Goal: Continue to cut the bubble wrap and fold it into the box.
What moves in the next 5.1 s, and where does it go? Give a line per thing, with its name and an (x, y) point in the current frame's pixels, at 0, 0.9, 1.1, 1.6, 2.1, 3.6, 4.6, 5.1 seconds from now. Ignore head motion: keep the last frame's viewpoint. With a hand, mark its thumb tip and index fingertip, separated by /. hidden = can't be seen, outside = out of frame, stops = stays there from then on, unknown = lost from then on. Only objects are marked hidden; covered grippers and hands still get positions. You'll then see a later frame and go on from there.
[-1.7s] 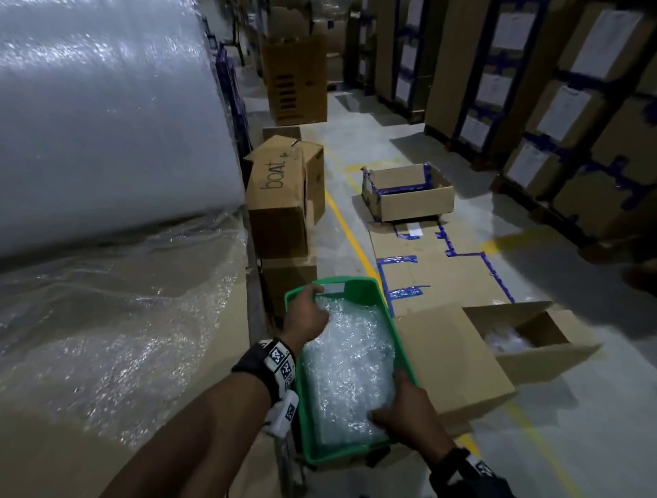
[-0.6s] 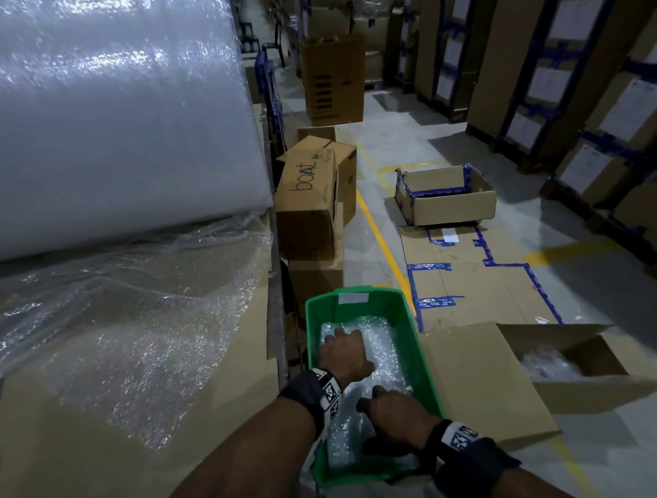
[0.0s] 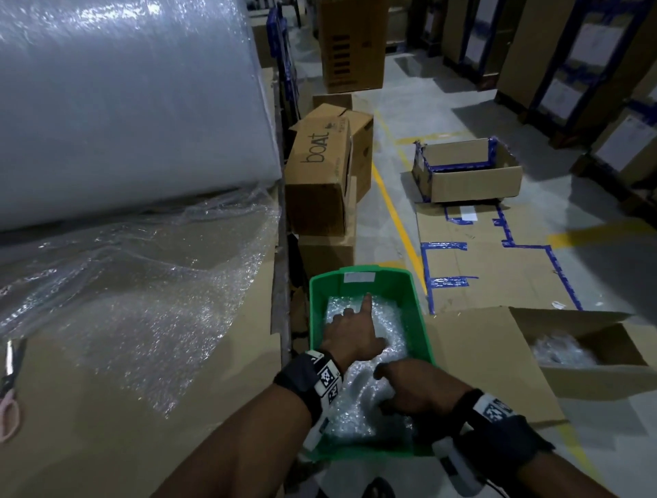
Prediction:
clear bubble wrap sheet: (144, 298) (144, 298) (144, 298) (144, 298) outside outside (72, 384) (70, 385)
left hand: (389, 340)/(367, 291) outside outside outside outside outside outside outside
right hand: (378, 407)/(375, 370) outside outside outside outside outside outside outside

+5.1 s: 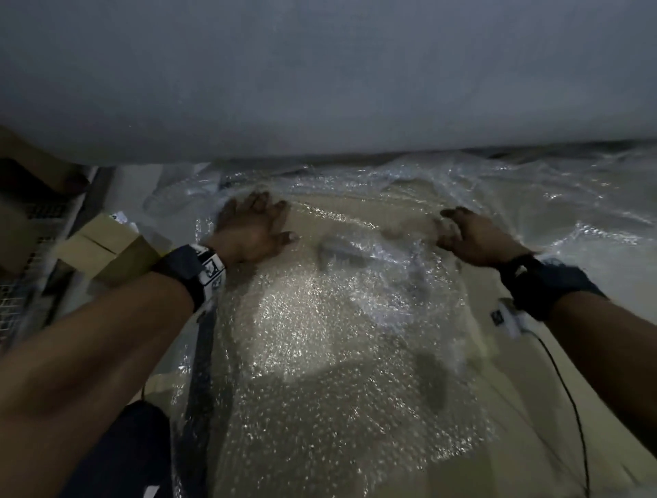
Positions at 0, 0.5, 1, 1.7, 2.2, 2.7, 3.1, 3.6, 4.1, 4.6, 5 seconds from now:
clear bubble wrap sheet: (344, 323) (341, 342) (359, 361) (311, 337) (304, 325) (321, 325) (355, 325) (359, 346) (428, 387) (538, 451) (371, 361)
left hand: (297, 234)/(284, 200) (345, 400)/(301, 342) (353, 428)/(306, 370) (219, 277)/(193, 288) (204, 273)/(206, 272) (201, 253)/(195, 254) (359, 341)/(330, 300) (428, 425)/(379, 360) (498, 458)/(403, 342) (487, 302)/(526, 318) (353, 328)/(363, 338)
right hand: (435, 240)/(445, 211) (450, 416)/(441, 368) (484, 481)/(470, 400) (266, 227)/(264, 212) (244, 221)/(247, 186) (263, 213)/(267, 178) (390, 256)/(392, 225) (474, 330)/(464, 325) (590, 296)/(591, 314) outside/(649, 281) (580, 413)/(483, 396)

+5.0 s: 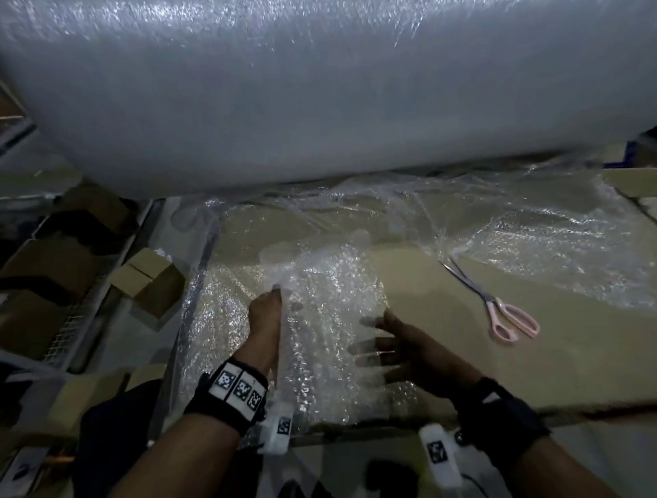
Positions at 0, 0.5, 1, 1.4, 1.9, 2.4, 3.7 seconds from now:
clear bubble wrap sheet: (298, 313) (302, 315) (297, 310) (293, 312) (297, 320) (290, 305) (295, 292)
left hand: (281, 287)/(291, 296) (279, 275)/(285, 286) (285, 290)/(278, 283) (345, 364)/(328, 316) (333, 385)/(313, 341) (356, 315)/(331, 283) (350, 301)/(316, 276)
right hand: (386, 309)/(362, 325) (386, 339)/(387, 328) (390, 347)/(395, 333) (408, 371)/(416, 354) (409, 363)/(414, 352) (369, 229)/(365, 225) (363, 303)/(354, 266)

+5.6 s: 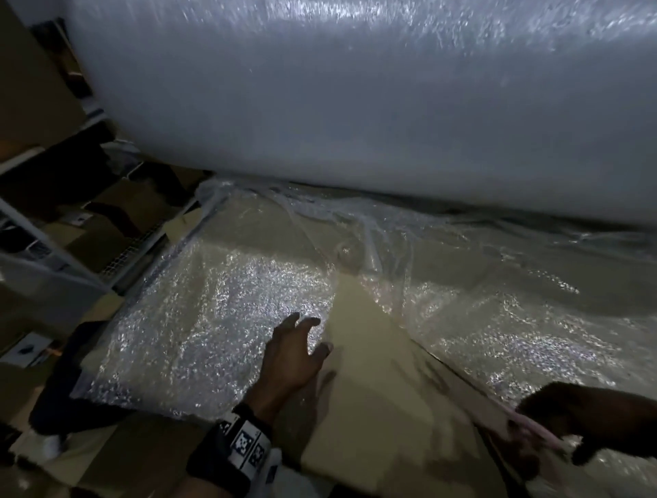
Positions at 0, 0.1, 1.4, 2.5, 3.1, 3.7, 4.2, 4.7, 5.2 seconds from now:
pink-handled scissors: hidden hidden hidden (391, 303) (392, 313) (388, 309) (370, 306) (371, 308) (356, 302)

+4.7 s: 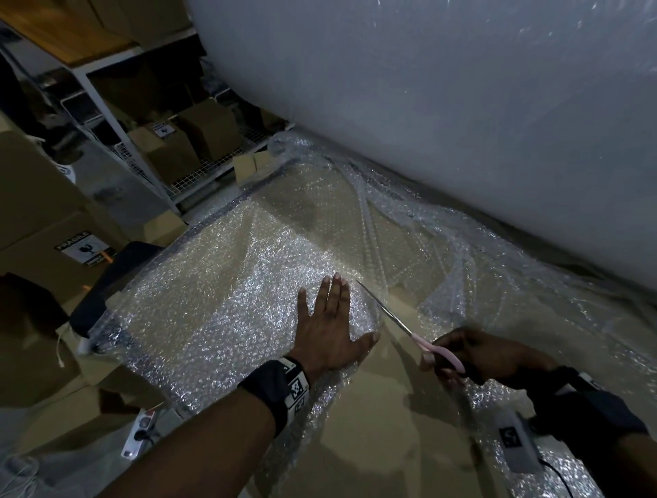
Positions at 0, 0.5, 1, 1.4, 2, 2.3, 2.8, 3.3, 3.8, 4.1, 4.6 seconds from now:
pink-handled scissors: (417, 340) (400, 324) (395, 317) (391, 311) (389, 307) (387, 305) (378, 301) (369, 290) (359, 283) (358, 284) (354, 274)
left hand: (377, 332)/(342, 282) (376, 332)/(342, 284) (377, 332)/(343, 284) (378, 333)/(343, 285) (356, 299)/(346, 273) (339, 315)/(314, 259) stops
right hand: (431, 363)/(429, 372) (403, 342)/(415, 355) (403, 337)/(414, 345) (397, 329)/(401, 339) (396, 324)/(403, 334) (393, 323)/(403, 332) (380, 316)/(397, 332) (368, 301)/(389, 320) (355, 292)/(380, 312) (352, 294)/(381, 312) (349, 280)/(369, 302)

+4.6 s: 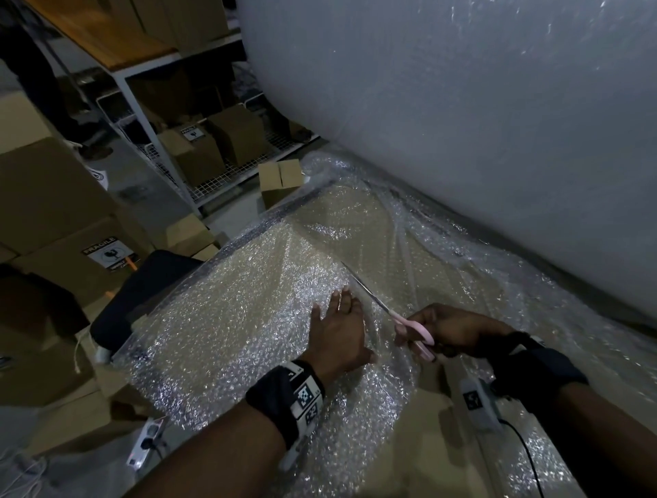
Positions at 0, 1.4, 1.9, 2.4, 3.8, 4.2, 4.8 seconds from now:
pink-handled scissors: (397, 317) hidden (307, 434) outside outside outside outside
clear bubble wrap sheet: (275, 320) (274, 323) (270, 345) (248, 338) (231, 348) (233, 348) (219, 344)
left hand: (376, 357)/(352, 293) (382, 344)/(363, 283) (235, 309)/(239, 292) (125, 363)/(122, 320) (133, 357)/(134, 311) (127, 340)/(122, 341) (117, 339)/(115, 336)

